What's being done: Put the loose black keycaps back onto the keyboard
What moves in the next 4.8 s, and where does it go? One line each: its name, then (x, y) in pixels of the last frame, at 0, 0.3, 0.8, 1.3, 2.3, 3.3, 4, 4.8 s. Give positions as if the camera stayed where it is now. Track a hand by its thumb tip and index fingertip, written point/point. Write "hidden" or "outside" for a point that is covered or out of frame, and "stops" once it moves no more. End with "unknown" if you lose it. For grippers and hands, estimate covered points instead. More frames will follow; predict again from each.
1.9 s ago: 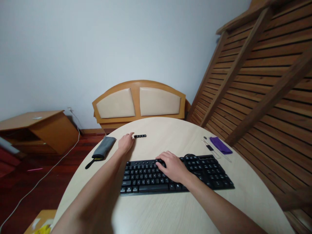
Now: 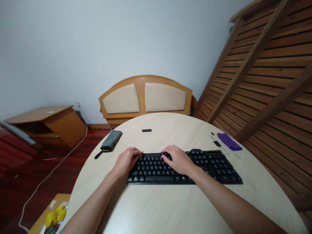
black keycap: (143, 131) (143, 131) (143, 131) (143, 131) (141, 132) (146, 153) stops
left hand: (141, 155)/(144, 155) (141, 154)/(144, 155) (142, 155)/(144, 155) (142, 149)/(143, 151) (141, 135)/(142, 134) (146, 154)/(148, 153) stops

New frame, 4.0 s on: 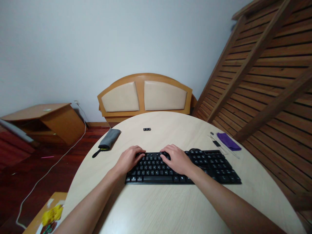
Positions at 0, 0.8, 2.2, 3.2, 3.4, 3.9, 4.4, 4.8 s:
black keycap: (150, 129) (150, 129) (150, 129) (156, 150) (155, 151) (156, 153) (156, 153) hidden
left hand: (144, 154)/(146, 154) (144, 153)/(145, 154) (152, 158)/(148, 149) (153, 159)/(155, 154) stops
right hand: (162, 155)/(160, 153) (162, 155)/(161, 154) (152, 132)/(150, 127) (157, 151)/(156, 152) stops

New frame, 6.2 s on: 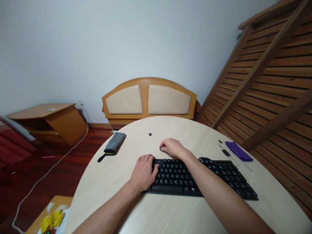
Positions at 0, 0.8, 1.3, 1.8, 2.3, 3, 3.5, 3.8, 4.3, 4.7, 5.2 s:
black keycap: (150, 135) (150, 135) (150, 135) (150, 135) (150, 135) (151, 135) (155, 154) (156, 158) (156, 160) (156, 161) hidden
black keycap: (161, 148) (158, 159) (159, 161) (159, 160) hidden hidden hidden hidden hidden hidden hidden
left hand: (158, 164)/(156, 161) (158, 164)/(157, 162) (158, 164)/(156, 161) (158, 164)/(156, 161) (153, 152)/(152, 149) (150, 137)/(151, 137) (154, 155)/(155, 153) (154, 159)/(155, 157) (155, 160)/(156, 159) (155, 160)/(157, 161) (158, 162)/(159, 161)
right hand: (162, 149)/(161, 148) (160, 160)/(159, 160) (160, 160)/(160, 160) (160, 160)/(160, 159) (161, 161)/(160, 160) (161, 159)/(161, 161) (162, 159)/(160, 159) (169, 159)/(166, 161) stops

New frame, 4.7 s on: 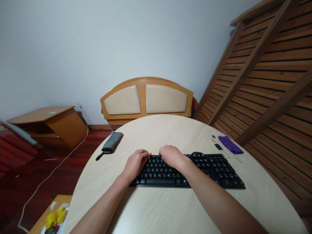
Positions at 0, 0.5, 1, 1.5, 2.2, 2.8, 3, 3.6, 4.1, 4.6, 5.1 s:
gray fabric pouch with strap: (113, 142) (113, 142) (113, 142) (113, 142) (113, 142) (113, 145) (117, 152) (117, 160) (117, 162) (116, 166) (127, 168)
left hand: (150, 156)/(153, 157) (152, 158)/(154, 157) (159, 170)/(153, 154) (157, 170)/(153, 154) (122, 142)/(118, 136) (112, 149)/(116, 143) (112, 158)/(118, 151) (127, 159)/(124, 148) (124, 154)/(123, 146) (124, 155)/(122, 149) (135, 149)/(134, 143)
right hand: (164, 154)/(162, 156) (164, 154)/(161, 156) (172, 162)/(171, 151) (180, 167)/(178, 154) stops

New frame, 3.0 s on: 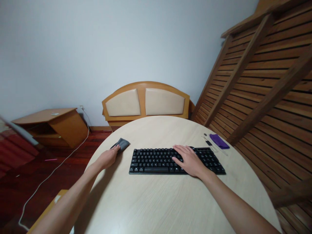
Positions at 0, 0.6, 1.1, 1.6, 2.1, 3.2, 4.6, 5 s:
gray fabric pouch with strap: (118, 148) (119, 154) (119, 156) (118, 159) (128, 158) (129, 159) stops
left hand: (114, 153)/(120, 147) (128, 153)/(125, 144) (125, 149)/(124, 142) (125, 150)/(123, 145) (135, 144)/(134, 139) (139, 146)/(136, 144) (138, 151)/(135, 148) (139, 151)/(137, 149)

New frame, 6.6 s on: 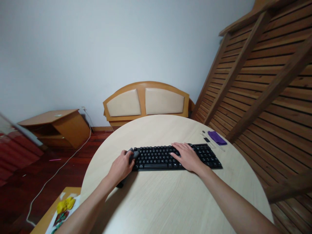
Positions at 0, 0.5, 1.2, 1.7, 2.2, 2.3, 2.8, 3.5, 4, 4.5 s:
gray fabric pouch with strap: (125, 165) (128, 164) (136, 154) (133, 163) (131, 170) (133, 169) (138, 167) (150, 157) (131, 159) (149, 151)
left hand: (133, 159)/(133, 155) (136, 157)/(135, 154) (143, 150)/(142, 147) (139, 159)/(138, 156) (138, 165)/(138, 162) (141, 165)/(140, 161) (145, 163)/(145, 159) (156, 151)/(154, 149) (137, 154)/(136, 149) (157, 147)/(154, 144)

